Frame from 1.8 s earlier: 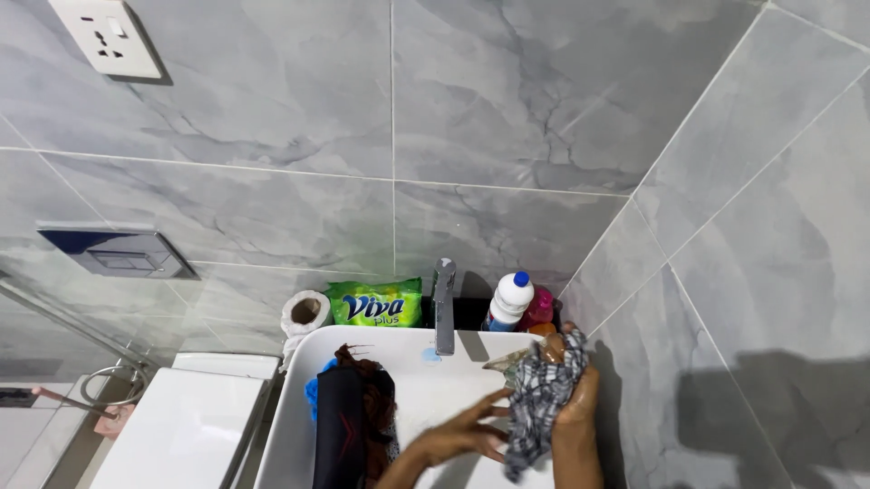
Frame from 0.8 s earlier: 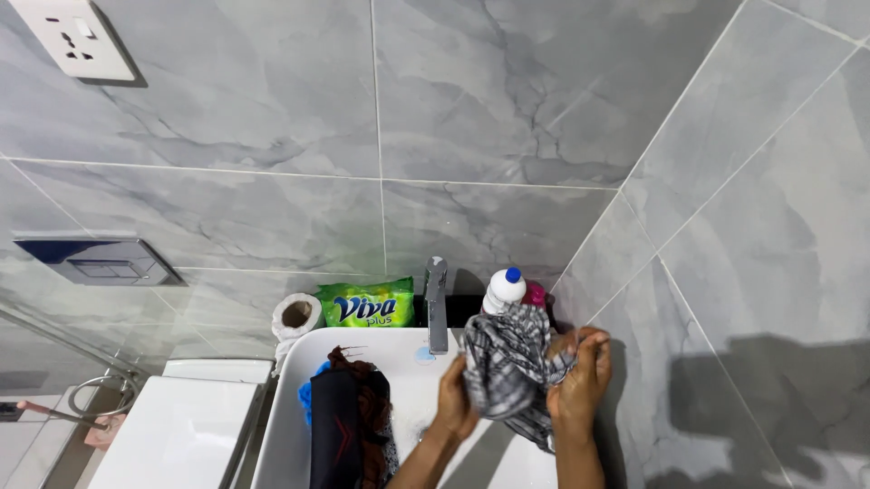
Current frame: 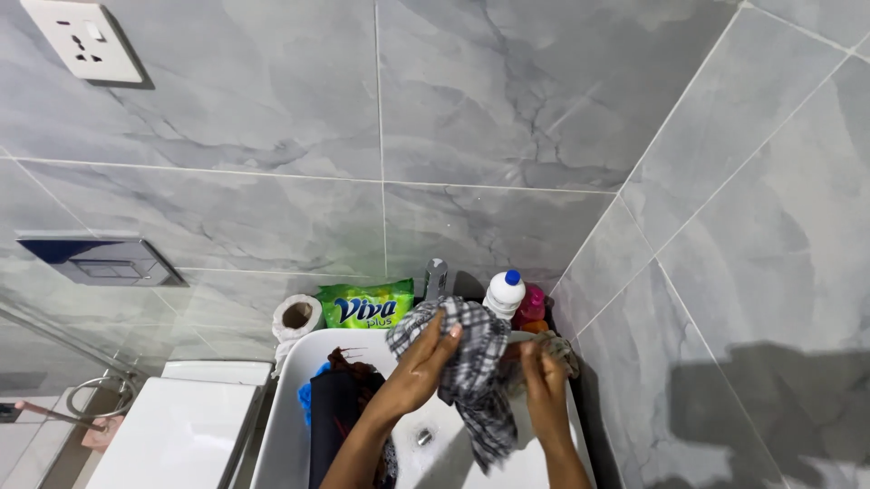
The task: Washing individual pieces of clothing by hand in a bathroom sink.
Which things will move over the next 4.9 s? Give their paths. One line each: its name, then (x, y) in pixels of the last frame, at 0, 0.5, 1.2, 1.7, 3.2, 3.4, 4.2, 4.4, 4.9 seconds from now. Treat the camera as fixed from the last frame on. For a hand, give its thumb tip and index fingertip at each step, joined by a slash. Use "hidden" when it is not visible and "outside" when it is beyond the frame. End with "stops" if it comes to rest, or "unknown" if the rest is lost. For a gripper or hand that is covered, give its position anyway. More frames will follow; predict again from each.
grey plaid shorts: (465, 364) (458, 320) (449, 316) (445, 334) (402, 332) (362, 355) (366, 368) (363, 360) (383, 327)
left hand: (455, 331)/(439, 309) (437, 321)/(409, 282) (361, 322)/(344, 255) (329, 288)/(339, 273) (258, 283)/(247, 256) (304, 304)/(301, 270) (306, 273)/(304, 246) (262, 268)/(259, 245) (229, 289)/(230, 261)
right hand: (529, 366)/(528, 376) (492, 305)/(501, 296) (550, 288)/(537, 266) (567, 279)/(564, 281) (605, 297)/(607, 283) (535, 314)/(542, 301) (458, 393)/(443, 380) (491, 350)/(462, 360) (578, 290)/(586, 279)

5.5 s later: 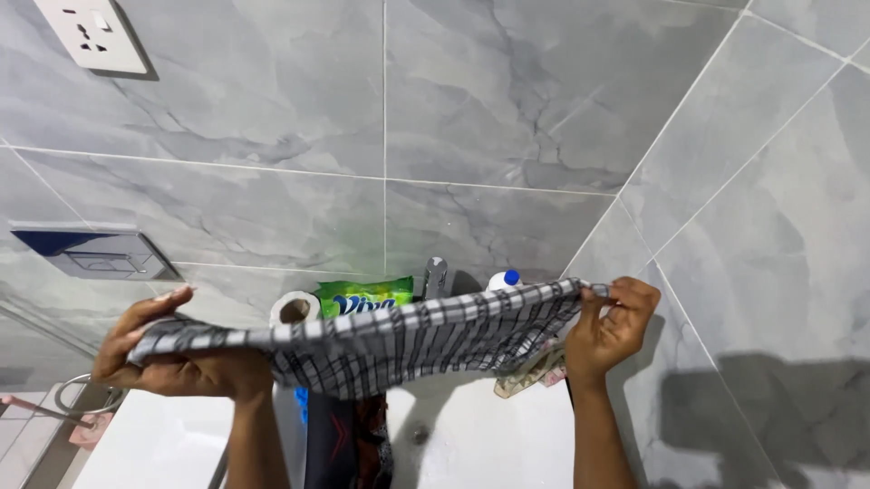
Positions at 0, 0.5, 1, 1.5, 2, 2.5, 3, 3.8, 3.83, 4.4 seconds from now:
grey plaid shorts: (387, 340) (416, 389) (473, 384) (457, 365) (538, 396) (485, 380) (513, 383) (531, 347) stops
left hand: (166, 335)/(141, 328) (434, 294)/(426, 292) (469, 304)/(464, 291) (444, 259)/(438, 252) (496, 366)/(491, 383) (458, 353)/(488, 360) (476, 359)/(503, 360) (494, 351)/(496, 346) (494, 352)/(496, 346) (406, 372)/(406, 364)
right hand: (587, 287)/(610, 291) (453, 294)/(462, 283) (486, 325)/(484, 299) (517, 399)/(496, 363) (539, 359)/(539, 371) (521, 405)/(535, 432) (574, 373)/(551, 363) (562, 331)/(571, 305) (557, 332)/(564, 309) (517, 351)/(514, 340)

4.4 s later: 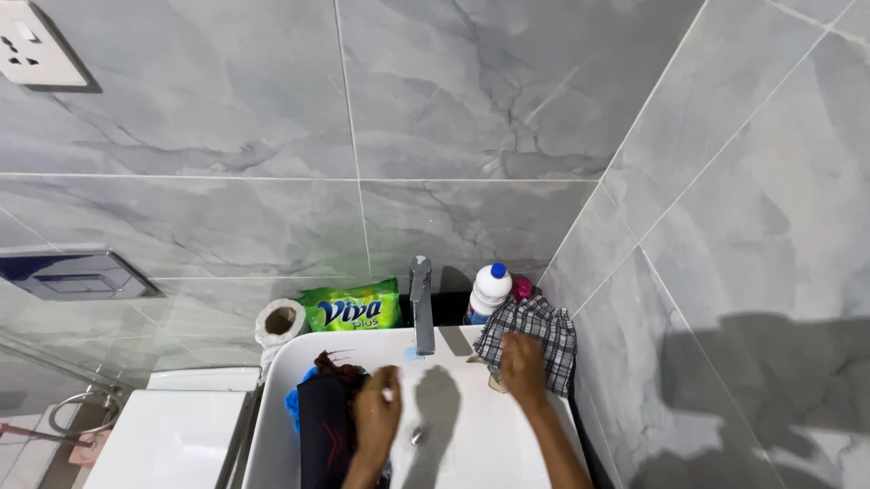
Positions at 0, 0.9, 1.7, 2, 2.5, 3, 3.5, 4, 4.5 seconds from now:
small brown cloth: (345, 375) (334, 399) (421, 387) (418, 386) (417, 367) (417, 378) (419, 366) (426, 393) (416, 386)
black garment with red marking: (324, 435) (287, 441) stops
left hand: (394, 376)/(395, 368) (263, 439)/(252, 420) (404, 287)/(415, 290) (398, 275)/(408, 269) (400, 345)/(420, 342) (416, 349)/(428, 350) (405, 348)/(424, 346) (393, 346)/(427, 353) (382, 363)/(416, 356)
right hand: (507, 348)/(503, 337) (347, 421)/(360, 408) (435, 354)/(429, 350) (425, 350)/(416, 354) (423, 344)/(414, 349) (408, 385)/(415, 362) (417, 378)/(427, 373) (421, 361)/(423, 346) (404, 355)/(403, 329)

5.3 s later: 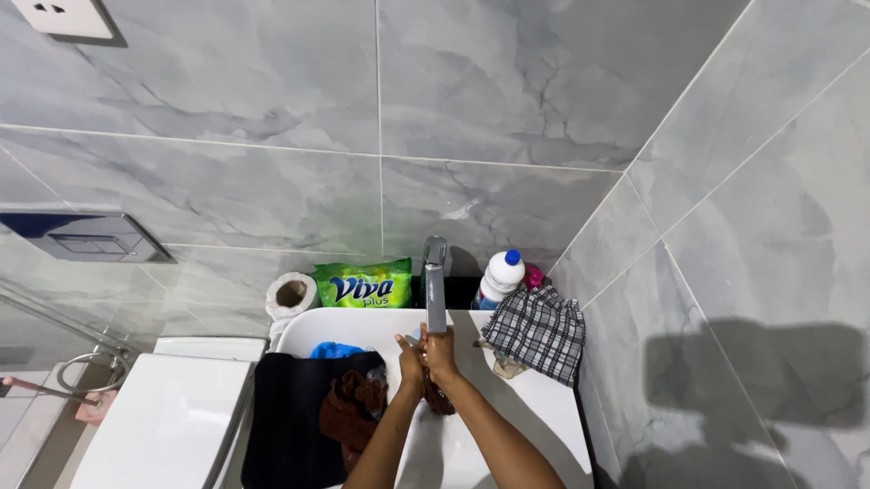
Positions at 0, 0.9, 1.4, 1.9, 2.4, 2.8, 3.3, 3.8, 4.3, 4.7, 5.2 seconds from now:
small brown cloth: (435, 386) (425, 350) (437, 365) (430, 359) (433, 360) (435, 356) (434, 359) (430, 352) (431, 354) (425, 358) (426, 366)
left hand: (396, 338)/(425, 353) (395, 340)/(397, 341) (410, 332)/(421, 326) (453, 366)/(448, 353) (457, 376)/(452, 372) (448, 366)/(441, 371) (441, 370)/(434, 377) (446, 362)/(430, 331) (425, 341)/(413, 329) (406, 339)/(393, 340) (382, 341)/(402, 358)
right hand: (423, 322)/(425, 338) (464, 321)/(456, 315) (440, 345)/(438, 325) (426, 330)/(423, 319) (426, 355)/(416, 333) (416, 335)/(416, 337) (432, 324)/(432, 338) (438, 333)/(431, 320) (463, 341)/(435, 340) (436, 341)/(431, 324) (434, 336)/(433, 346)

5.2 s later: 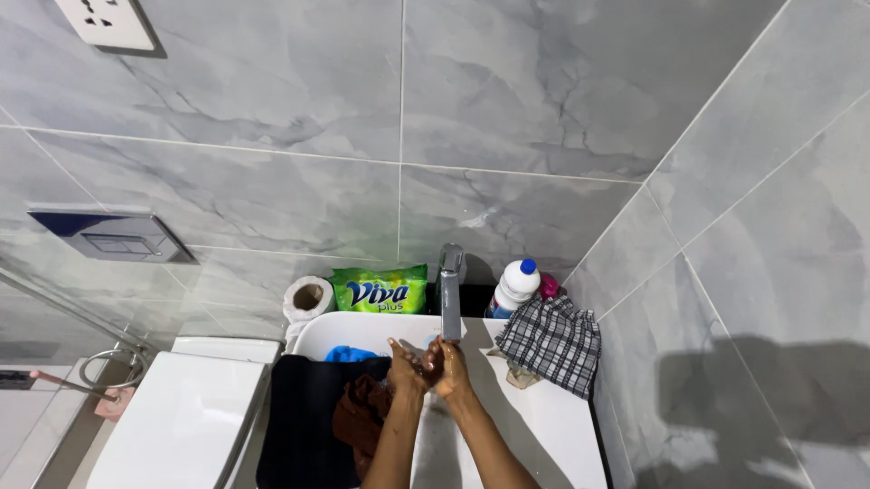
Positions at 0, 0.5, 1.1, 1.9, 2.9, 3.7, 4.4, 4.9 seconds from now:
left hand: (386, 336)/(406, 353) (398, 339)/(408, 347) (380, 342)/(409, 344) (397, 338)/(408, 317) (413, 343)/(426, 335) (424, 336)/(443, 343) (402, 356)/(401, 380) (431, 334)/(444, 344)
right hand: (439, 332)/(437, 342) (445, 334)/(449, 346) (458, 346)/(463, 328) (455, 357)/(457, 340) (457, 334)/(447, 336) (459, 324)/(451, 317) (476, 328)/(470, 320) (455, 339)/(455, 336)

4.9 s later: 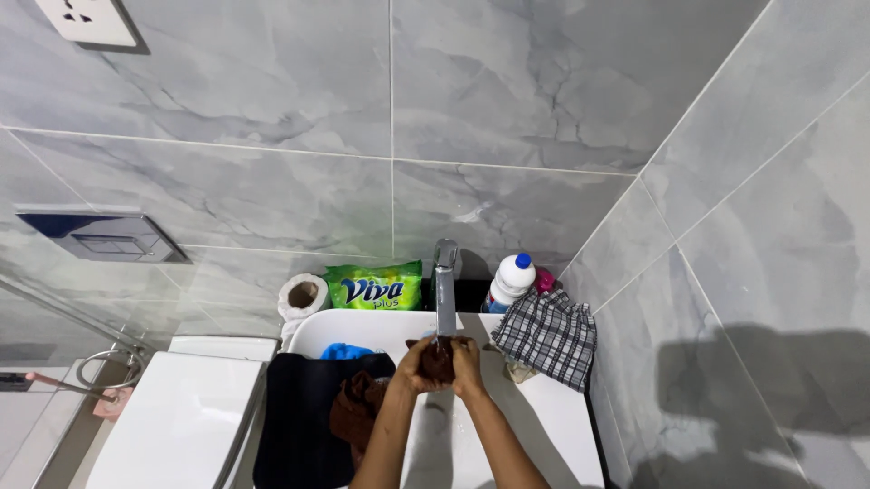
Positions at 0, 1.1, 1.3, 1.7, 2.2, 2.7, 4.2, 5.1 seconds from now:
small brown cloth: (436, 361) (436, 361) (441, 368) (448, 379) (443, 356) stops
left hand: (430, 332)/(444, 343) (432, 363)/(452, 364) (435, 368)/(461, 367) (464, 396)/(463, 394) (460, 387)/(427, 361) (460, 390)/(428, 363) (436, 349)/(437, 340) (425, 332)/(427, 325)
right hand: (454, 337)/(455, 334) (458, 357)/(441, 346) (464, 370)/(420, 341) (452, 358)/(448, 356) (423, 351)/(429, 346) (439, 349)/(449, 344) (466, 328)/(468, 317) (470, 349)/(460, 350)

